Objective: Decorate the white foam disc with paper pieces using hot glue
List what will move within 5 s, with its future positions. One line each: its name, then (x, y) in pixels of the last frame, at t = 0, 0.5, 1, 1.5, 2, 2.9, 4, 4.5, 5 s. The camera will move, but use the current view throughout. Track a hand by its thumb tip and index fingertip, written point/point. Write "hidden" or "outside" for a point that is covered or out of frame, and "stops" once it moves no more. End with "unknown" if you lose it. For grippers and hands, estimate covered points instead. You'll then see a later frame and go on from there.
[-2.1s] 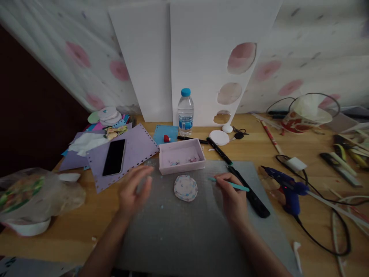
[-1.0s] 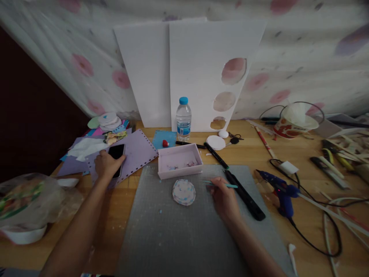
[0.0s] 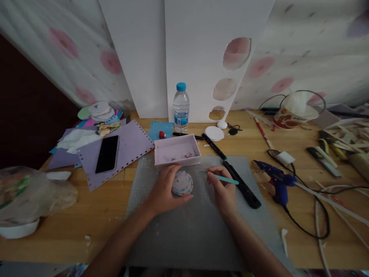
teal tweezers: (221, 178) (203, 202) (200, 200) (204, 194) (206, 180) (202, 182) (203, 182) (202, 182) (202, 179)
white foam disc decorated with paper dots: (182, 183) (181, 185) (181, 185) (181, 186) (182, 191) (182, 194) stops
left hand: (188, 195)/(183, 167) (185, 195)/(183, 175) (186, 195)/(184, 176) (185, 196)/(185, 176) (181, 202)/(188, 180) (188, 205)/(190, 184) (187, 199)/(185, 182) (188, 200)/(186, 183) (187, 200)/(187, 185)
right hand: (209, 173)/(210, 171) (193, 196)/(193, 194) (191, 196)/(191, 194) (195, 192)/(198, 189) (196, 181)/(201, 179) (194, 184)/(202, 182) (195, 183)/(204, 181) (195, 181)/(203, 181) (197, 176)/(203, 178)

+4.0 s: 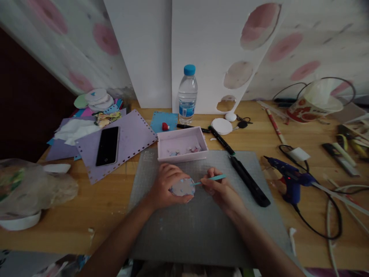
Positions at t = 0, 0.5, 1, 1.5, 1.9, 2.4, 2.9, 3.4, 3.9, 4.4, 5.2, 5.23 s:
teal tweezers: (210, 179) (209, 179) (209, 176) (215, 174) (216, 174) (216, 176) (214, 178) (211, 180) (218, 174) (215, 177) (218, 184) (218, 184)
white foam disc decorated with paper dots: (183, 188) (184, 189) (184, 190) (184, 191) (184, 191) (185, 191) (185, 191) (184, 190) (185, 190) (192, 191) (196, 188) (196, 188)
left hand: (193, 196)/(190, 179) (193, 197)/(192, 179) (193, 197)/(192, 181) (193, 198)/(193, 182) (193, 198)/(194, 183) (193, 199)/(194, 182) (193, 200)/(194, 182) (193, 199)/(193, 180) (193, 201)/(194, 179) (184, 181)/(193, 176) (187, 186)/(193, 186) (187, 185)/(193, 186)
right hand: (202, 180)/(211, 178) (202, 178)/(209, 177) (204, 173)/(210, 174) (206, 172)/(214, 173) (207, 171)/(216, 172) (206, 173)/(214, 174) (203, 177)/(214, 177) (199, 179)/(210, 179) (211, 171)/(218, 172) (210, 177)/(215, 177) (212, 184)/(218, 182) (211, 184)/(217, 182)

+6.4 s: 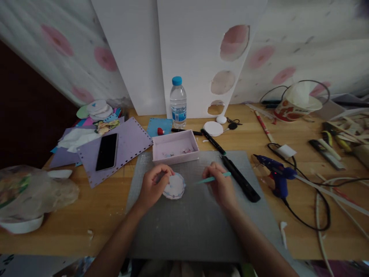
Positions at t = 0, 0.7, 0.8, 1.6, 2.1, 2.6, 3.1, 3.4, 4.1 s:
teal tweezers: (210, 179) (204, 183) (209, 180) (198, 188) (199, 188) (206, 181) (201, 183) (201, 182) (200, 185)
white foam disc decorated with paper dots: (174, 185) (179, 193) (179, 193) (176, 197) (178, 195) (176, 184) (172, 188) stops
left hand: (168, 173)/(171, 177) (160, 172)/(166, 178) (147, 171)/(153, 180) (159, 188)/(163, 175) (171, 187)/(174, 176) (173, 191)/(185, 167) (175, 196)/(183, 179) (178, 195)/(181, 178) (178, 194)/(182, 178)
right hand: (208, 166)/(215, 176) (186, 183)/(190, 188) (191, 179)/(195, 184) (181, 188)/(181, 189) (179, 192)/(181, 195) (188, 182)/(188, 188) (183, 186)/(184, 191) (184, 183)/(184, 190) (183, 188)/(184, 197)

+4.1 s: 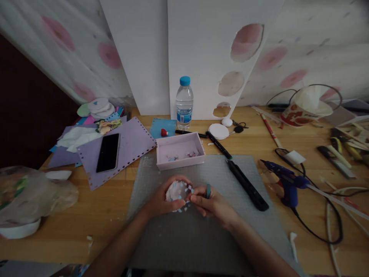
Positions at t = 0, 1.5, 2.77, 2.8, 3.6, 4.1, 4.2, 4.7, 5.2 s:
teal tweezers: (208, 192) (200, 221) (209, 207) (210, 202) (209, 192) stops
white foam disc decorated with paper dots: (179, 195) (174, 189) (175, 189) (174, 185) (186, 191) stops
left hand: (185, 202)/(188, 184) (174, 183)/(180, 175) (175, 190)/(178, 174) (175, 190)/(176, 174) (181, 192)/(185, 186) (184, 195)/(183, 193) (184, 194)/(182, 193) stops
right hand: (189, 195)/(190, 204) (191, 207)/(180, 203) (194, 198)/(187, 191) (194, 196)/(188, 188) (194, 188)/(194, 191) (195, 185)/(194, 188) stops

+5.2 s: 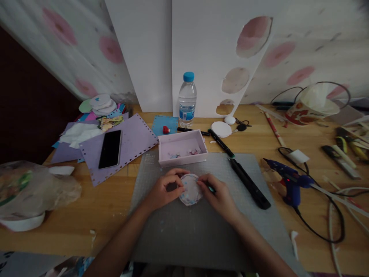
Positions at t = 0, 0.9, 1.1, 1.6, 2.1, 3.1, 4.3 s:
teal tweezers: (209, 188) (206, 193) (208, 198) (204, 202) (202, 194) (202, 204) (207, 195)
left hand: (185, 188)/(182, 191) (182, 188)/(181, 193) (183, 189)/(182, 196) (186, 191)/(186, 192) (178, 179)/(187, 172) (192, 205)/(191, 181) (194, 200)/(193, 178)
right hand: (199, 183)/(198, 185) (196, 188)/(194, 189) (196, 190)/(196, 192) (193, 193)/(192, 194) (195, 186)/(194, 188) (192, 192)/(190, 190) (197, 185)/(197, 188)

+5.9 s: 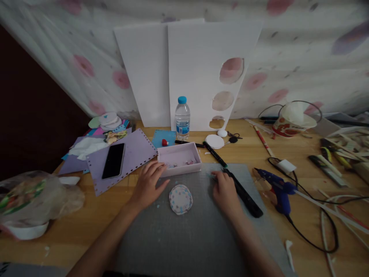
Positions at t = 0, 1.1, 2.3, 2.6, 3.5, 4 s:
teal tweezers: (214, 178) (213, 190) stops
white foam disc decorated with paper dots: (180, 199) (180, 199) (180, 199) (180, 199) (180, 199) (163, 181)
shallow pink box: (179, 158) (94, 206) (159, 161) (160, 161) (160, 152) (161, 152)
plain white foam disc: (214, 142) (211, 141) (196, 160) (188, 171) stops
left hand: (166, 178)/(169, 168) (88, 243)/(95, 239) (150, 179)/(155, 178) (150, 180)/(155, 179) (157, 169)/(157, 158) (167, 192)/(164, 169)
right hand: (219, 185)/(211, 174) (212, 147)/(214, 143) (177, 173)/(170, 172) (171, 164)/(170, 166) (205, 187)/(205, 186) (208, 192)/(205, 189)

